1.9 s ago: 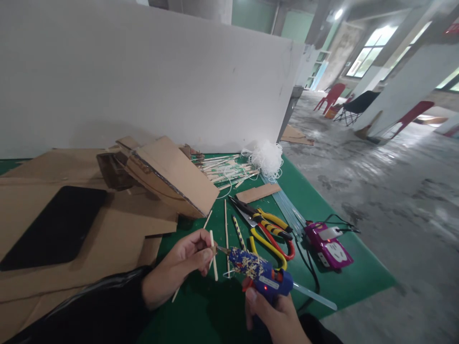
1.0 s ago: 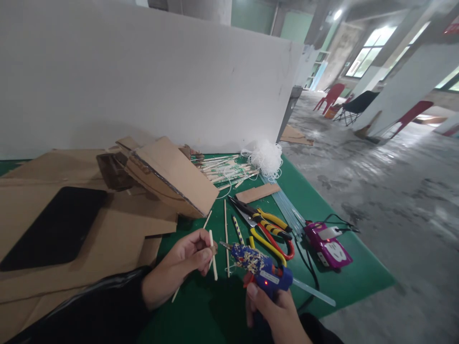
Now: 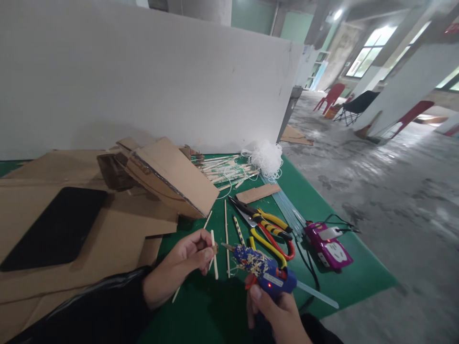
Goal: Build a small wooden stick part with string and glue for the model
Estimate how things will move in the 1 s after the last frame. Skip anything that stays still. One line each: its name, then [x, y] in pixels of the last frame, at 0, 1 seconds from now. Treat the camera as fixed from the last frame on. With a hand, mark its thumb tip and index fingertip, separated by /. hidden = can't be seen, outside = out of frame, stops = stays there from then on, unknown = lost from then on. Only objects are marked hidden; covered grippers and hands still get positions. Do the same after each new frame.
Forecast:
blue hot glue gun: [265, 272] [366, 178]
right hand: [252, 283]/[246, 284] [340, 184]/[342, 192]

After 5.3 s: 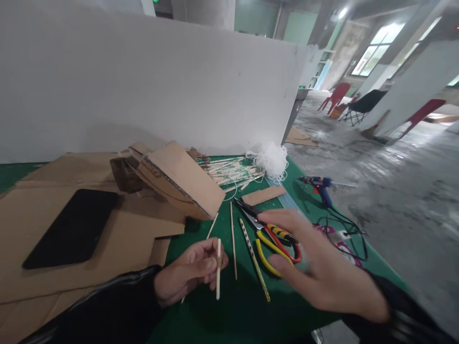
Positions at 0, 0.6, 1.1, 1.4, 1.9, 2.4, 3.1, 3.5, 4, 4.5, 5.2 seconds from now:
short wooden stick with small cardboard piece: [219, 268] [220, 266] [221, 266] [224, 262] [226, 263] stops
left hand: [220, 262]/[221, 262] [221, 261]/[222, 261] [221, 261]/[223, 262] [226, 257]/[225, 259] [228, 258]/[226, 259] stops

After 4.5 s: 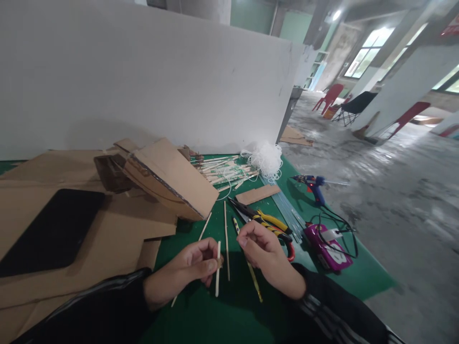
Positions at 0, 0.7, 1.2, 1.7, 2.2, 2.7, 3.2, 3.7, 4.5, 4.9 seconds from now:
right hand: [240, 238]/[243, 245] [241, 245]/[246, 250] [238, 246]/[238, 251] [240, 249]/[244, 254] [243, 256]/[248, 256] [249, 247]/[255, 253] [252, 246]/[250, 251] [244, 252]/[243, 257] [241, 254]/[246, 257] [242, 258]/[248, 259]

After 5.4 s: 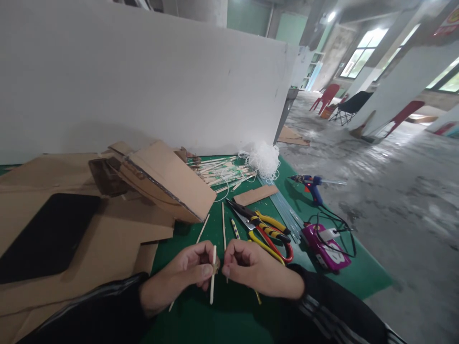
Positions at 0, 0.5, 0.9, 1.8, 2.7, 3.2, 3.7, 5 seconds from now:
left hand: [216, 267]/[215, 268] [216, 270]/[215, 271] [217, 270]/[215, 271] [218, 275]/[219, 275] stops
right hand: [220, 274]/[230, 269] [218, 277]/[228, 270] [219, 277]/[230, 272] [220, 283]/[229, 273] [219, 282]/[229, 274] [220, 272]/[228, 273] [227, 267]/[224, 271] [230, 265]/[231, 263]

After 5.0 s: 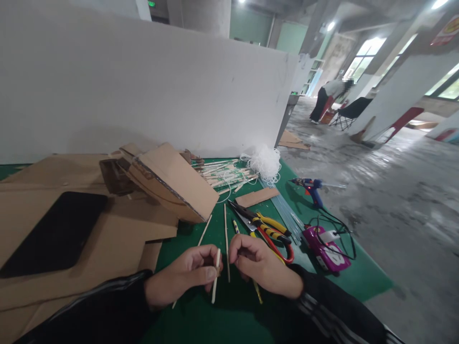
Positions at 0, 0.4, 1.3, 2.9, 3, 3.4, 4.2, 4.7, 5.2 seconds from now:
short wooden stick with small cardboard piece: [216, 275] [216, 276] [216, 275] [216, 276] [215, 276] [215, 276] [204, 268] [208, 270] [207, 271]
left hand: [221, 272]/[220, 274] [220, 273]/[219, 274] [220, 272]/[220, 273] [221, 272]/[220, 274] [220, 272]/[220, 275] [220, 272]/[218, 275] [207, 265]/[209, 263] [210, 267]/[212, 267] [211, 267]/[212, 267]

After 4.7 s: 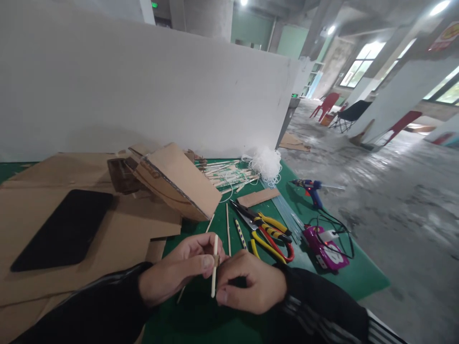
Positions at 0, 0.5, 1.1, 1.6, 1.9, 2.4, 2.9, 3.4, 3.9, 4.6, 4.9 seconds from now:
right hand: [215, 305]/[220, 307] [222, 314]/[226, 315] [222, 317]/[228, 319] [222, 318]/[227, 318] [222, 309]/[223, 314] [242, 250]/[230, 274] [251, 229]/[241, 253] [258, 218]/[268, 252] [245, 222]/[252, 268] [246, 222]/[248, 263] [245, 225]/[251, 266]

